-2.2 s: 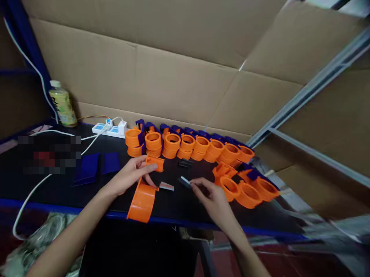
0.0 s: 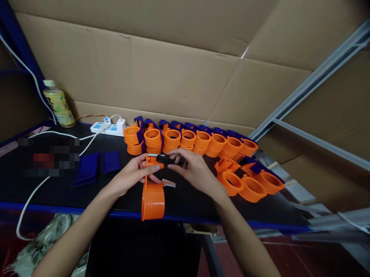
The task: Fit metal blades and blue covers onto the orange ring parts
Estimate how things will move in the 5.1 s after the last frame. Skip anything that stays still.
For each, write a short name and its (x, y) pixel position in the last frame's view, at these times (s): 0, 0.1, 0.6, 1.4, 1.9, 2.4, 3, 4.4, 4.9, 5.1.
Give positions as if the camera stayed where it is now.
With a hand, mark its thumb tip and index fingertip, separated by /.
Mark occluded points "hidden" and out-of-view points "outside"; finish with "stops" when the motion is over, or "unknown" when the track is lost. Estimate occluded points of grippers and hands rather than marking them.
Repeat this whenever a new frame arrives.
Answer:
orange ring part: (152, 196) (153, 195) (143, 182) (136, 183) (137, 184) (139, 189) (138, 190) (132, 166) (97, 149) (104, 150)
metal blade: (153, 156) (152, 154) (140, 145) (132, 143) (136, 144) (144, 151) (143, 152) hidden hidden hidden
black plastic strip: (165, 159) (160, 158) (141, 149) (138, 146) (140, 148) (145, 154) (144, 155) hidden hidden hidden
small blue clip: hidden hidden hidden hidden (162, 148) (153, 156) (152, 159) hidden hidden hidden
right hand: (170, 165)/(168, 156) (166, 165)/(166, 158) (155, 162)/(146, 147) (155, 163)/(148, 154) (160, 155)/(158, 142) (156, 163)/(154, 149) (154, 166)/(153, 152) (144, 163)/(137, 156) (118, 179)/(113, 167) (114, 192)/(107, 176)

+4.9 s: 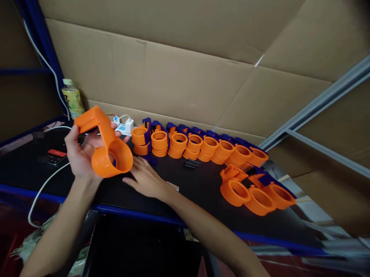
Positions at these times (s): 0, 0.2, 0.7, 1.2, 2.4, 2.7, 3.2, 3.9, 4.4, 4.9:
orange ring part: (108, 146) (114, 148) (129, 156) (136, 156) (143, 159) (145, 160) (146, 158) (150, 161) (148, 164) (157, 170)
metal blade: hidden hidden hidden hidden hidden hidden (137, 149) (140, 158) (140, 161) hidden
blue plastic cover: hidden hidden hidden hidden (151, 143) (151, 143) (160, 167) (163, 167) (160, 171) (161, 156)
small blue clip: hidden hidden hidden hidden (124, 136) (127, 137) (140, 163) (142, 174) (141, 176) (139, 149)
left hand: (77, 124)/(101, 115) (82, 124)/(109, 118) (107, 128)/(132, 126) (104, 128)/(133, 126) (126, 135)/(133, 131) (132, 138)/(134, 133) (151, 167)/(142, 140) (154, 178)/(147, 146) (151, 182)/(148, 147) (150, 153)/(144, 144)
right hand: (124, 177)/(120, 165) (118, 189)/(114, 173) (126, 182)/(123, 175) unknown

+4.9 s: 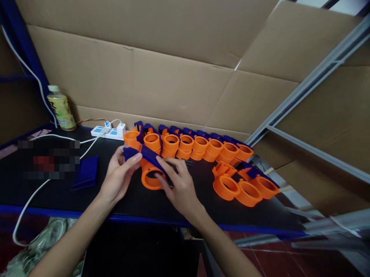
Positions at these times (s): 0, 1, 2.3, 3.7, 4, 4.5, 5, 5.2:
orange ring part: (150, 172) (272, 179) stops
orange ring part: (247, 192) (247, 192) (247, 192) (141, 176) (137, 178) (140, 182) (146, 193) (148, 194)
metal blade: (166, 187) (166, 187) (166, 187) (166, 187) (166, 182) (168, 171) (162, 156) (159, 156)
blue plastic cover: (153, 158) (271, 169) (267, 167) stops
left hand: (142, 157)/(136, 148) (147, 157)/(153, 157) (148, 158)/(154, 160) (137, 148)/(142, 145) (136, 148)/(141, 147) (143, 153)/(146, 153) (154, 163)/(156, 161) (155, 163)/(157, 161)
right hand: (160, 175)/(158, 157) (276, 172)/(280, 171) (282, 169)/(285, 167) (163, 189)/(159, 173) (167, 183)/(164, 183) (166, 171)/(165, 169) (158, 157)/(154, 152) (158, 159)/(153, 153)

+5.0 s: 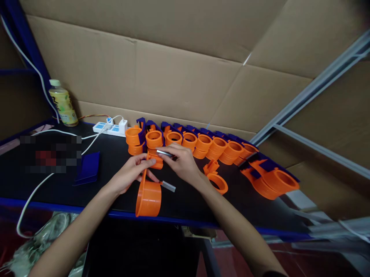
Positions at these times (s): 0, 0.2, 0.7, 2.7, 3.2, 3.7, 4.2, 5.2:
orange ring part: (149, 191) (151, 192) (150, 188) (138, 178) (135, 176) (138, 178) (140, 187) (140, 189)
metal blade: (165, 153) (163, 153) (152, 151) hidden hidden (134, 143) (144, 150) (146, 152)
black plastic strip: hidden hidden hidden (135, 144) (132, 144) (135, 147) (144, 154) (147, 155)
small blue clip: hidden hidden hidden hidden hidden (163, 162) (157, 154) (154, 158)
left hand: (156, 160)/(158, 158) (158, 160)/(160, 158) (153, 155)/(156, 154) (134, 140)/(141, 149) (131, 139)/(140, 144) (141, 145)/(141, 146) (153, 154)/(150, 153) (151, 156)/(151, 156)
right hand: (161, 154)/(157, 149) (161, 156)/(155, 150) (166, 150)/(159, 138) (164, 149)/(152, 147) (155, 169)/(150, 160) (160, 170)/(155, 158) (155, 159)/(154, 148) (154, 165)/(153, 150)

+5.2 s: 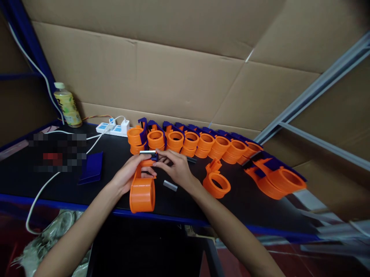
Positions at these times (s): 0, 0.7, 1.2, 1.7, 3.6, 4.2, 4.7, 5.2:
orange ring part: (142, 189) (147, 189) (147, 190) (148, 192) (118, 164) (127, 174) (137, 173) (142, 150)
metal blade: (147, 152) (148, 151) (148, 150) (149, 152) hidden hidden (123, 140) (121, 139)
blue plastic cover: (92, 168) (92, 168) (92, 168) (92, 168) (92, 168) (116, 146) (135, 129) (153, 141)
small blue clip: (156, 157) (156, 159) (157, 159) (156, 162) hidden (108, 141) (117, 152) (124, 145)
left hand: (152, 156)/(152, 156) (155, 159)/(153, 155) (155, 158)/(153, 157) (157, 162)/(155, 159) (97, 125)/(127, 131) (110, 135)/(132, 136) (118, 148)/(137, 139) (131, 142)/(123, 134)
right hand: (155, 164)/(154, 149) (158, 164)/(154, 147) (158, 165)/(155, 147) (159, 168)/(157, 149) (95, 187)/(96, 188) unknown

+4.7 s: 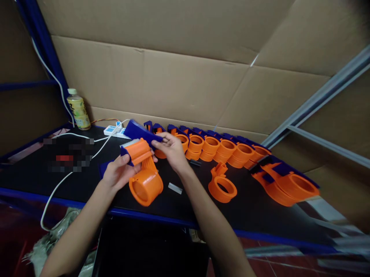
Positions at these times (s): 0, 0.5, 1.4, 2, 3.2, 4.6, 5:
orange ring part: (144, 175) (148, 153) (149, 155) (149, 155) (147, 155) (145, 165) (146, 157)
metal blade: (131, 143) (129, 142) (127, 141) (127, 142) (126, 145) (136, 164) (137, 156)
blue plastic cover: (142, 133) (160, 145) (157, 149) (159, 148) (156, 149) (159, 167) (160, 160)
small blue clip: (125, 155) (131, 148) (133, 150) (135, 153) (135, 157) (141, 179) (142, 169)
left hand: (127, 151)/(144, 143) (138, 146)/(130, 138) (141, 148)/(133, 141) (145, 154)/(134, 139) (147, 160)/(131, 139) (150, 183)/(149, 152) (151, 174)/(145, 146)
right hand: (154, 142)/(154, 135) (170, 146)/(162, 137) (166, 149)/(160, 140) (167, 148)/(160, 139) (167, 147)/(162, 139) (157, 160)/(158, 155) (158, 154)/(156, 150)

